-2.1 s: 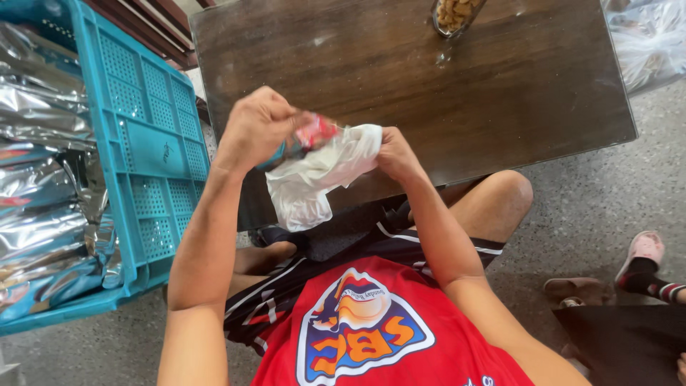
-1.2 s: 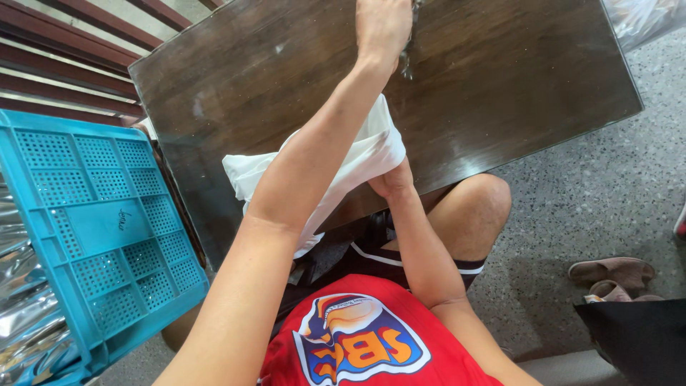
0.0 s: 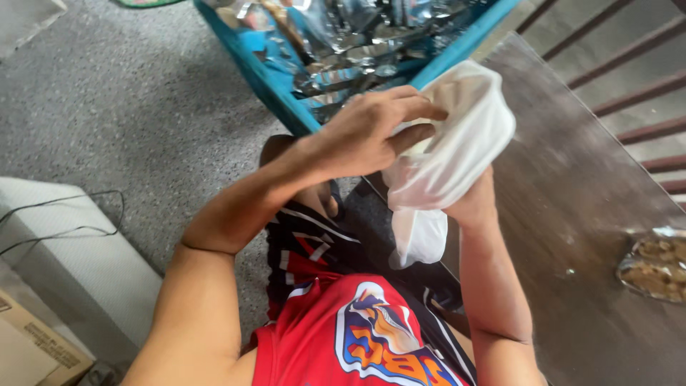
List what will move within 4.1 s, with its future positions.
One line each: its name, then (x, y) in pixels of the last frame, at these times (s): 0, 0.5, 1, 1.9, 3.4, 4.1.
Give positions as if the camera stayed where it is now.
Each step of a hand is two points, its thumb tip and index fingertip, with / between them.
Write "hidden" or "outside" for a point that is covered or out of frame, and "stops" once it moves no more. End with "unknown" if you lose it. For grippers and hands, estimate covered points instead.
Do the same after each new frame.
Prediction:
white cloth: (450, 145) (467, 137) (520, 180) (531, 222) (500, 222) (485, 242)
foil snack pouch: hidden outside (557, 48) (563, 201) (507, 205) (511, 196)
left hand: (421, 125)/(440, 107) outside (536, 76)/(559, 36) (540, 215)/(533, 214) (503, 222)/(513, 193) (517, 235)/(529, 186)
right hand: (418, 185)/(449, 126) (428, 189)/(466, 125) (485, 195)/(538, 162) (507, 218)/(540, 205) (511, 219)/(527, 210) (504, 250)/(502, 241)

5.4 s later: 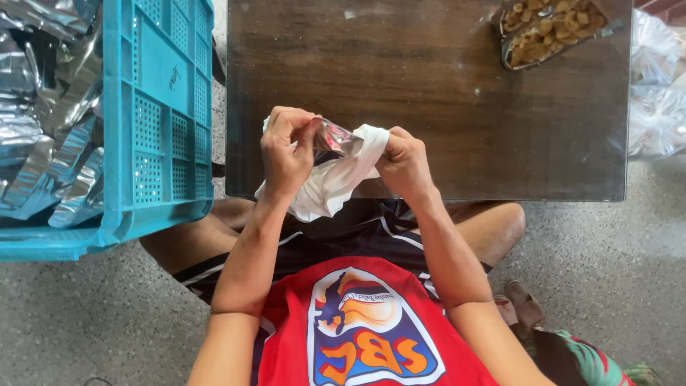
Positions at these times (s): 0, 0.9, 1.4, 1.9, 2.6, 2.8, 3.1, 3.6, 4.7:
white cloth: (338, 177) (342, 169) (344, 165) (341, 164) (335, 178) (334, 181) (337, 176) (393, 149) (416, 145)
foil snack pouch: (332, 139) (328, 132) (331, 126) (333, 132) (332, 145) (330, 150) (328, 147) (443, 61) (534, 53)
left hand: (322, 116)/(315, 117) (337, 124)/(330, 127) (340, 126)/(339, 121) (332, 129)/(332, 130) (333, 140)/(334, 130) (323, 137)/(326, 133) (325, 133)/(309, 137) (444, 53)/(438, 65) (421, 156)/(419, 132)
right hand: (364, 146)/(358, 132) (365, 150)/(360, 134) (364, 144)/(359, 126) (361, 138)/(350, 118) (366, 155)/(357, 137) (372, 158)/(365, 143) (371, 145)/(364, 137) (465, 135)/(444, 120) (414, 151)/(411, 134)

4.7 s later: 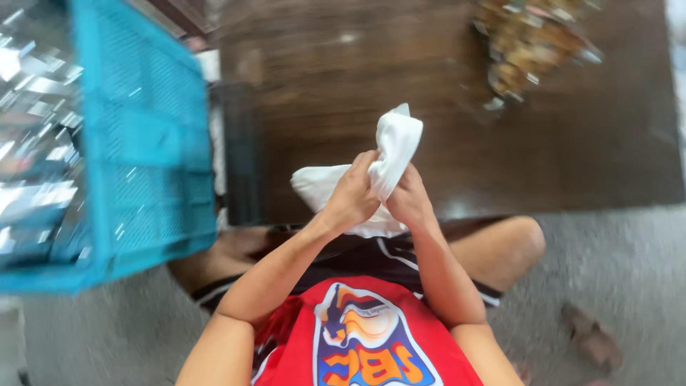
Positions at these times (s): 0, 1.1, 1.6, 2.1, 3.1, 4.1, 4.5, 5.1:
white cloth: (384, 166) (106, 227) (102, 231) (130, 216) (238, 184) (291, 180) (284, 186) (262, 185)
foil snack pouch: hidden outside outside outside (186, 178) (245, 202) (231, 201) (235, 216)
left hand: (386, 179)/(384, 154) outside outside outside (197, 191)/(201, 197) (228, 215)/(234, 218) (212, 213)/(216, 214) (230, 206)/(236, 210)
right hand: (382, 173)/(381, 154) (126, 269)/(86, 216) (124, 272)/(84, 217) (140, 266)/(103, 232) (231, 205)/(219, 184) (276, 194)/(270, 160) (260, 200)/(252, 170) (259, 224)/(239, 192)

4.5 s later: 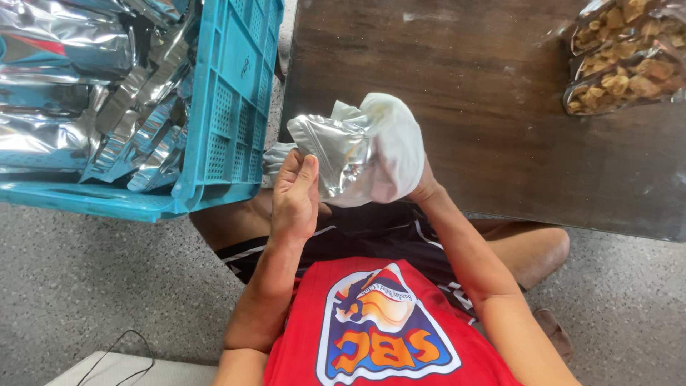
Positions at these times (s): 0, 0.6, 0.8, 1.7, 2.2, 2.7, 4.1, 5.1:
white cloth: (384, 150) (356, 144) (377, 151) (373, 169) (372, 172) (389, 168) (388, 165) (394, 159)
foil snack pouch: (334, 152) (332, 169) (338, 164) (321, 128) (311, 128) (328, 125) (356, 131) (355, 143)
left hand: (310, 161)/(316, 163) (329, 158)/(334, 163) (324, 170)/(332, 173) (284, 111)/(299, 101) (273, 115)/(297, 101) (291, 116)/(300, 98) (385, 160)/(345, 100) (369, 130)/(361, 130)
right hand: (352, 159)/(354, 127) (338, 184)/(336, 146) (352, 180)/(355, 135) (342, 171)/(357, 148) (350, 172)/(353, 155) (371, 156)/(375, 137) (381, 154)/(385, 138) (386, 163)/(382, 146)

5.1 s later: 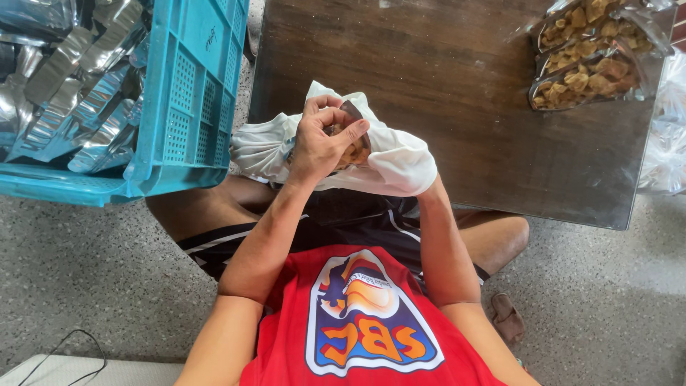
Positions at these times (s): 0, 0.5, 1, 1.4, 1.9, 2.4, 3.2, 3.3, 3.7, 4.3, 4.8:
white cloth: (386, 159) (387, 155) (379, 142) (378, 154) (386, 157) (381, 159) (368, 146) (370, 151) (374, 149) (379, 143) (404, 157)
foil snack pouch: (348, 139) (345, 138) (337, 135) (339, 144) (349, 137) (352, 141) (347, 129) (351, 131) (351, 131) (333, 152) (347, 162)
left hand: (365, 127)/(356, 127) (365, 156)/(356, 122) (340, 137)/(341, 126) (344, 126)/(357, 111) (352, 116)/(358, 90) (356, 122)/(350, 125) (350, 129)/(352, 127) (350, 130)/(348, 130) (352, 128)/(350, 129) (368, 141)/(367, 111) (408, 143)/(417, 128)
right hand: (378, 162)/(375, 144) (363, 166)/(382, 154) (381, 141)/(388, 115) (374, 150)/(382, 128) (381, 148)/(380, 139) (377, 155)/(378, 141) (364, 152)/(370, 129) (370, 141)/(372, 129) (373, 148)/(375, 131) (366, 159)/(368, 138) (395, 163)/(402, 143)

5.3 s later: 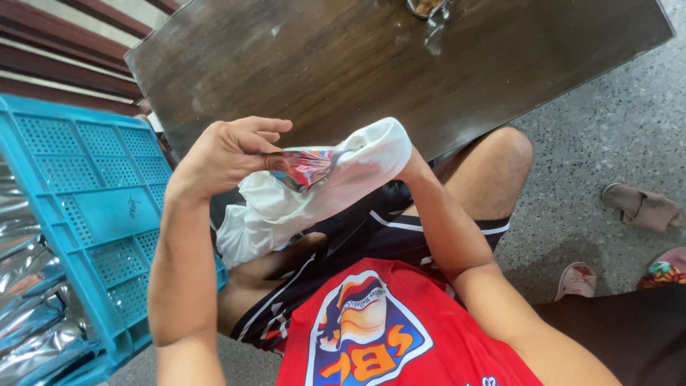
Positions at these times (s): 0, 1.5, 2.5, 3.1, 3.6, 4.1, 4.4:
white cloth: (327, 188) (376, 108) (343, 139) (239, 248) (141, 323) (164, 276) (182, 271)
foil snack pouch: (302, 167) (461, 27) (457, 2) stops
foil snack pouch: hidden hidden hidden hidden hidden outside (32, 340)
left hand: (283, 163)/(286, 147) outside/(465, 10) (395, 49)/(411, 74) (174, 258)/(203, 251) (6, 366)/(25, 358) outside outside
right hand: (357, 159)/(350, 145) (496, 41)/(484, 43) (400, 78)/(389, 76) (243, 244)/(234, 234) (151, 340)/(135, 333) (157, 279)/(140, 264) (169, 269)/(149, 251)

